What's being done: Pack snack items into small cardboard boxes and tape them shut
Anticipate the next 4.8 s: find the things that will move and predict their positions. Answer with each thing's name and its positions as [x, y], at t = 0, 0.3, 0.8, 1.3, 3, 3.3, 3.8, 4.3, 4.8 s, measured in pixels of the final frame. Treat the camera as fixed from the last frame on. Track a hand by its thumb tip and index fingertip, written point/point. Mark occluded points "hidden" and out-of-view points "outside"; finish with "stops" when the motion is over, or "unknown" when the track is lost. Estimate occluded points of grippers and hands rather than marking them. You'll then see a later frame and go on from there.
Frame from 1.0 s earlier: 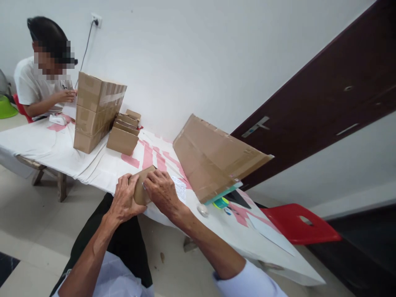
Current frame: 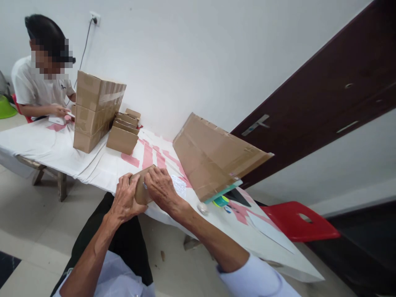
small cardboard box: [142, 186] [142, 185] [142, 185] [145, 184] [131, 179] [131, 178] [131, 179] [131, 179] [134, 182]
left hand: [143, 205]/[141, 175] [143, 205]/[141, 175] [143, 205]/[141, 176] [140, 204]/[139, 175] [117, 190]/[110, 164] [118, 190]/[110, 165] [120, 189]/[111, 164] [120, 190]/[111, 165] [118, 195]/[111, 168]
right hand: [149, 179]/[146, 183] [148, 179]/[147, 183] [148, 179]/[147, 184] [153, 178]/[152, 184] [189, 190]/[188, 192] [179, 184]/[180, 185] [176, 186]/[175, 188] [171, 183]/[172, 183] [174, 189]/[173, 189]

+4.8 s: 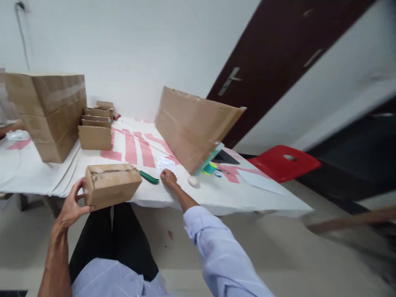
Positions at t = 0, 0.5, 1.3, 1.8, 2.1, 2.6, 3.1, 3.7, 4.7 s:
small cardboard box: [111, 185] [107, 191] [105, 193] [106, 193] [110, 196] [114, 198] [114, 196] [112, 202] [112, 198]
green snack canister: hidden hidden hidden hidden hidden [115, 190] [115, 190] [113, 201] [114, 172]
green utility knife: [148, 177] [148, 177] [137, 178] [148, 181] stops
left hand: [95, 205]/[83, 178] [92, 208]/[80, 181] [91, 211]/[81, 179] [91, 212]/[82, 180] [94, 215]/[87, 181] [97, 216]/[92, 181] [98, 215]/[92, 180] [101, 218]/[92, 179] [100, 201]/[90, 169]
right hand: [161, 176]/[160, 176] [147, 168]/[146, 172] [135, 172]/[136, 176] [130, 168]/[127, 164] [113, 174]/[110, 172] [117, 171]/[120, 175] [121, 173]/[122, 179] [119, 207]/[114, 199] [117, 185]/[113, 153]

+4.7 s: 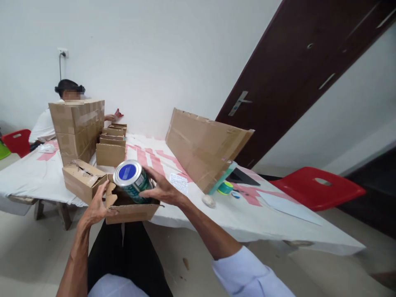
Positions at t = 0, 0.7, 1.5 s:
small cardboard box: [130, 208] [116, 206] [116, 206]
green snack canister: [134, 182] [132, 187] [128, 176]
left hand: [120, 209]/[111, 179] [117, 190]/[103, 159] [104, 182]/[105, 168]
right hand: [138, 195]/[134, 166] [140, 186]/[131, 165] [136, 195]/[134, 171]

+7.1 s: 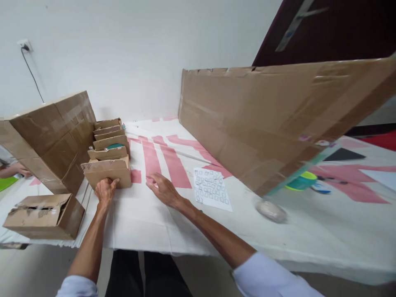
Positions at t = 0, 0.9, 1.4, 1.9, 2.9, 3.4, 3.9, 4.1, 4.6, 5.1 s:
small cardboard box: [108, 172] [108, 155] [108, 163] stops
small cardboard box: [45, 216] [45, 216] [45, 216] [51, 220] [142, 218] [133, 227] [123, 233] [125, 232] [127, 230] [129, 232]
green utility knife: hidden [180, 204] [182, 211] [180, 213] [177, 242] [173, 274] stops
left hand: [117, 179]/[113, 184] [117, 161]/[112, 164] [122, 180]/[120, 174] [16, 222]/[16, 223] [117, 272]/[102, 225] [113, 282]/[93, 236] [125, 279]/[99, 239] [127, 279]/[99, 240] [130, 282]/[100, 242] [130, 282]/[101, 245]
right hand: [148, 183]/[144, 179] [190, 213]/[185, 206] [189, 217]/[188, 211] [187, 218]/[186, 211] [168, 218]/[162, 200] [170, 211]/[172, 207] [108, 247]/[112, 246] [113, 242]/[118, 244] [116, 241]/[121, 243] [118, 246]/[121, 252]

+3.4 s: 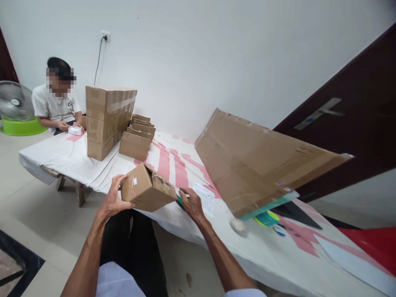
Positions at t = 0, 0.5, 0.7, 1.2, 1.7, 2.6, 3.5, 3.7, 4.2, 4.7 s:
small cardboard box: [147, 188] [141, 188] [143, 188] [145, 187] [146, 188] [147, 191] [138, 194] stops
green utility knife: [180, 200] [180, 200] [180, 200] [180, 200] [180, 200] [180, 200] [176, 196] [176, 196] [179, 196] [180, 178]
left hand: [133, 205]/[129, 177] [142, 206]/[136, 177] [143, 206]/[137, 177] [146, 207]/[138, 177] [146, 207]/[139, 179] [129, 208]/[127, 179] [123, 200]/[119, 186] [123, 201]/[120, 182] [125, 206]/[121, 179] [123, 206]/[120, 176]
right hand: [179, 187]/[177, 189] [145, 180]/[144, 183] [147, 180]/[147, 184] [148, 181]/[148, 185] [150, 182]/[151, 187] [160, 174]/[156, 176] [180, 203]/[180, 201] [180, 204]/[179, 201] [186, 200]/[182, 202] [190, 179]/[187, 187]

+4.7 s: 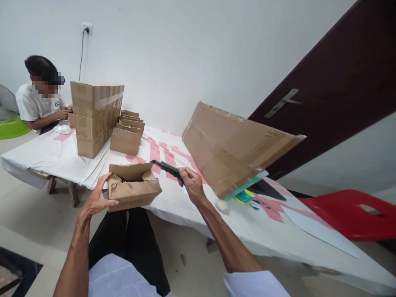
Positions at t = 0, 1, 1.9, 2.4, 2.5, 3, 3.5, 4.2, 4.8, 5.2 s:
small cardboard box: [132, 187] [134, 184] hidden hidden hidden [138, 180] [136, 178] [143, 189] [138, 176] [148, 182]
green utility knife: [170, 170] [167, 184] stops
yellow snack box: hidden hidden hidden hidden hidden hidden [140, 182] [140, 171] [141, 163] [158, 157]
right hand: [179, 170]/[177, 177] [163, 165]/[158, 166] [198, 164]/[194, 166] [227, 195]/[223, 196] [225, 195]/[223, 194] [209, 180]/[207, 178] [148, 189]/[148, 192] unknown

